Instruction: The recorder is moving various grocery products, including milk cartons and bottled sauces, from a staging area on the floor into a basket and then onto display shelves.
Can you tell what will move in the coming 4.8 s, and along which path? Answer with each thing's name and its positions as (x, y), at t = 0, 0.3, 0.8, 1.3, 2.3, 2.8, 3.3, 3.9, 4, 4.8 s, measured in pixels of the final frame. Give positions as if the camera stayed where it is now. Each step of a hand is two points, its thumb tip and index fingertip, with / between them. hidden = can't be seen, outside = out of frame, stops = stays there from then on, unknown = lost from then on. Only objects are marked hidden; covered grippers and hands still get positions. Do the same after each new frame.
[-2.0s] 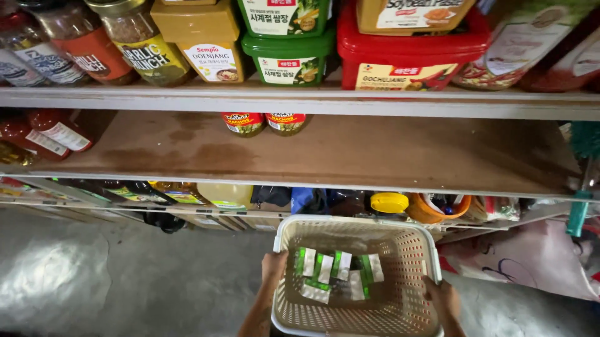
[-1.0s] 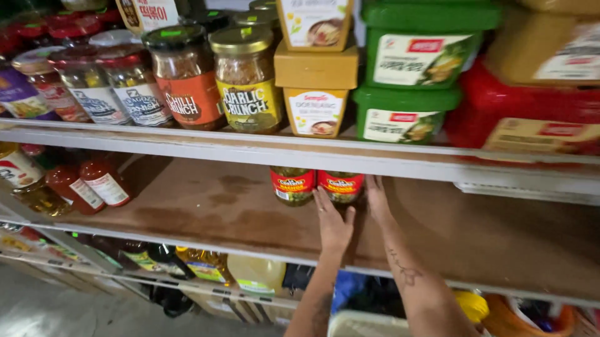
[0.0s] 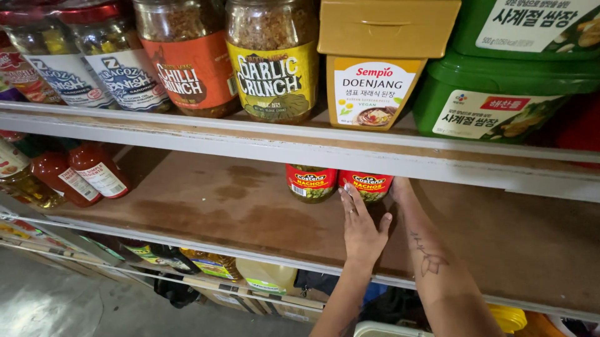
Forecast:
white perforated plastic basket: (394, 331) (394, 331) (394, 331) outside outside stops
left hand: (390, 215)/(346, 185) (390, 214)/(348, 185) outside/(389, 317) outside outside outside outside outside outside outside
right hand: (391, 155)/(382, 153) (394, 158)/(387, 156) outside outside outside outside outside outside outside outside

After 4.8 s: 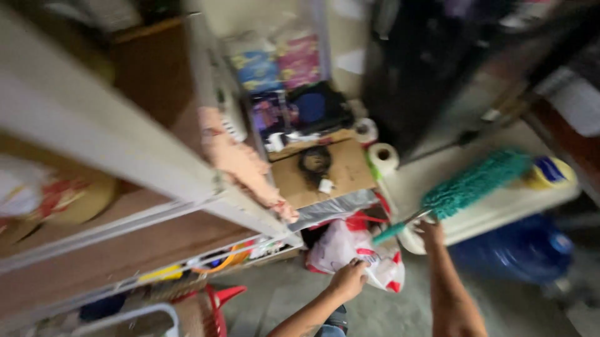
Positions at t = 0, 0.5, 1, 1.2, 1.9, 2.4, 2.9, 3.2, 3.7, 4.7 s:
teal microfiber duster: (469, 185) (489, 166) stops
green and white milk carton: outside outside outside outside outside outside outside outside (246, 209) (276, 203)
left hand: (366, 276)/(368, 264) (262, 319)/(263, 314) outside outside outside outside outside outside (229, 240)/(205, 216) (254, 238)/(235, 211)
right hand: (422, 220)/(431, 210) (309, 281)/(305, 271) outside outside outside/(169, 324) outside/(146, 334) outside outside (207, 247)/(177, 215) (245, 223)/(209, 206)

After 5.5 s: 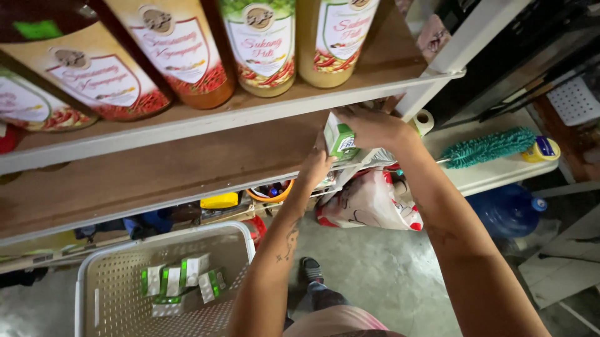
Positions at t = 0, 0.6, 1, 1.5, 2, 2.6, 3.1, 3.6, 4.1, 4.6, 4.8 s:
green and white milk carton: (341, 139) (364, 130) (364, 130) (364, 130) (364, 130) (364, 130) (364, 130) (353, 134) (350, 138) (348, 142) (346, 144)
green and white milk carton: (211, 286) (211, 286) (211, 286) (220, 280) (206, 279) (210, 238) (279, 139) (311, 128) (320, 130) hidden hidden
left hand: (336, 156)/(320, 126) (199, 241)/(202, 235) (212, 297)/(211, 300) (231, 302)/(227, 286) (214, 296)/(197, 277) (199, 271)/(178, 249) (271, 165)/(251, 142) (290, 124)/(292, 110) (310, 109)/(313, 105) (313, 115)/(316, 112) (312, 118)/(318, 116)
right hand: (363, 139)/(334, 110) (246, 240)/(236, 231) (210, 291)/(213, 287) (216, 283)/(239, 261) (206, 272)/(226, 258) (231, 263)/(229, 230) (283, 162)/(289, 143) (349, 148)/(340, 128) (394, 118)/(387, 113) (377, 123)/(375, 110) (374, 115)/(384, 104)

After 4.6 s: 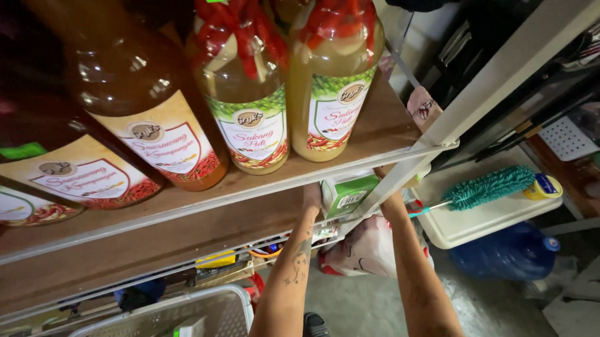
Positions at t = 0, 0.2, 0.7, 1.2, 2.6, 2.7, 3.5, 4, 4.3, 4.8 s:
green and white milk carton: outside outside outside outside outside outside outside outside outside (204, 335)
left hand: (312, 171)/(314, 167) (311, 174)/(316, 170) (309, 174)/(314, 168) (308, 201)/(310, 200) outside outside outside outside outside outside
right hand: (375, 180)/(371, 167) (372, 168)/(380, 157) (370, 163)/(370, 154) (381, 202)/(375, 195) outside outside outside outside/(184, 332) outside/(212, 328) outside

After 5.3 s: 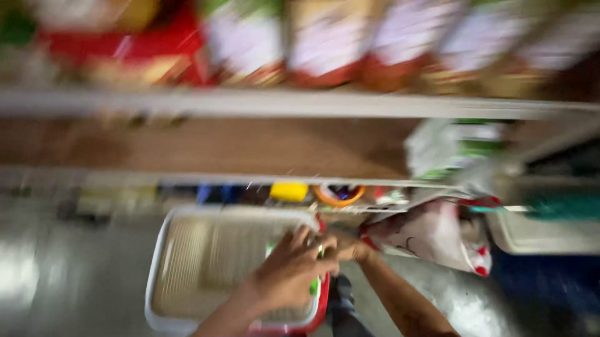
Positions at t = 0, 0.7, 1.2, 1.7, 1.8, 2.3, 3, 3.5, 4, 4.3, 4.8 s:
green and white milk carton: (455, 157) (455, 157) (455, 157) (439, 157) (437, 155) (442, 145) (455, 149) stops
green and white milk carton: (305, 262) (429, 135) hidden hidden hidden hidden hidden hidden hidden hidden hidden
green and white milk carton: hidden hidden hidden hidden hidden hidden (277, 251) (264, 256) (273, 249) (328, 221) (408, 223)
left hand: (309, 284)/(333, 273) (393, 154)/(375, 127) (393, 126)/(388, 115) (414, 126)/(410, 120) (414, 123)/(410, 118) (417, 110)/(414, 112) (270, 211)/(273, 209) (271, 270)/(266, 267) (281, 262)/(265, 230) (317, 201)/(308, 183) (388, 179)/(401, 170)
right hand: (322, 270)/(307, 250) (400, 155)/(418, 132) (440, 195)/(445, 177) (453, 166)/(468, 147) (455, 158)/(474, 135) (453, 153)/(476, 125) (321, 238)/(314, 222) (275, 262)/(266, 239) (279, 262)/(270, 233) (332, 223)/(351, 179) (418, 252)/(394, 205)

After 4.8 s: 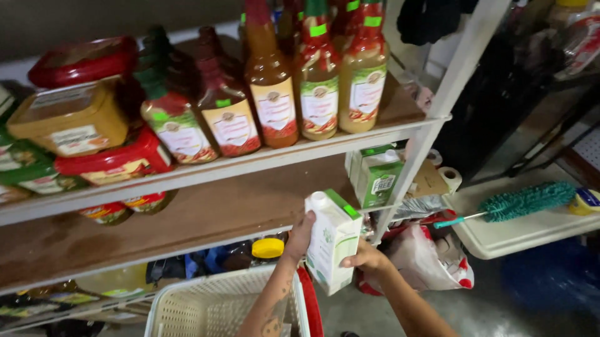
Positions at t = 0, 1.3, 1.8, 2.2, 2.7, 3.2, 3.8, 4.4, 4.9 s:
green and white milk carton: (332, 242) (323, 185) (324, 187) (327, 173) hidden hidden hidden hidden hidden
left hand: (309, 211)/(322, 203) (325, 196)/(301, 172) (325, 209)/(305, 186) (326, 179)/(306, 168) (325, 164)/(325, 165) (337, 162)/(337, 161) (338, 161)/(337, 154) (333, 175)/(334, 170) (243, 301)/(246, 308)
right hand: (347, 264)/(330, 233) (319, 205)/(319, 180) (330, 213)/(341, 187) (328, 195)/(334, 170) (321, 183)/(327, 163) (408, 184)/(411, 181) (424, 152)/(420, 150) (428, 170)/(423, 167) (288, 290)/(286, 283)

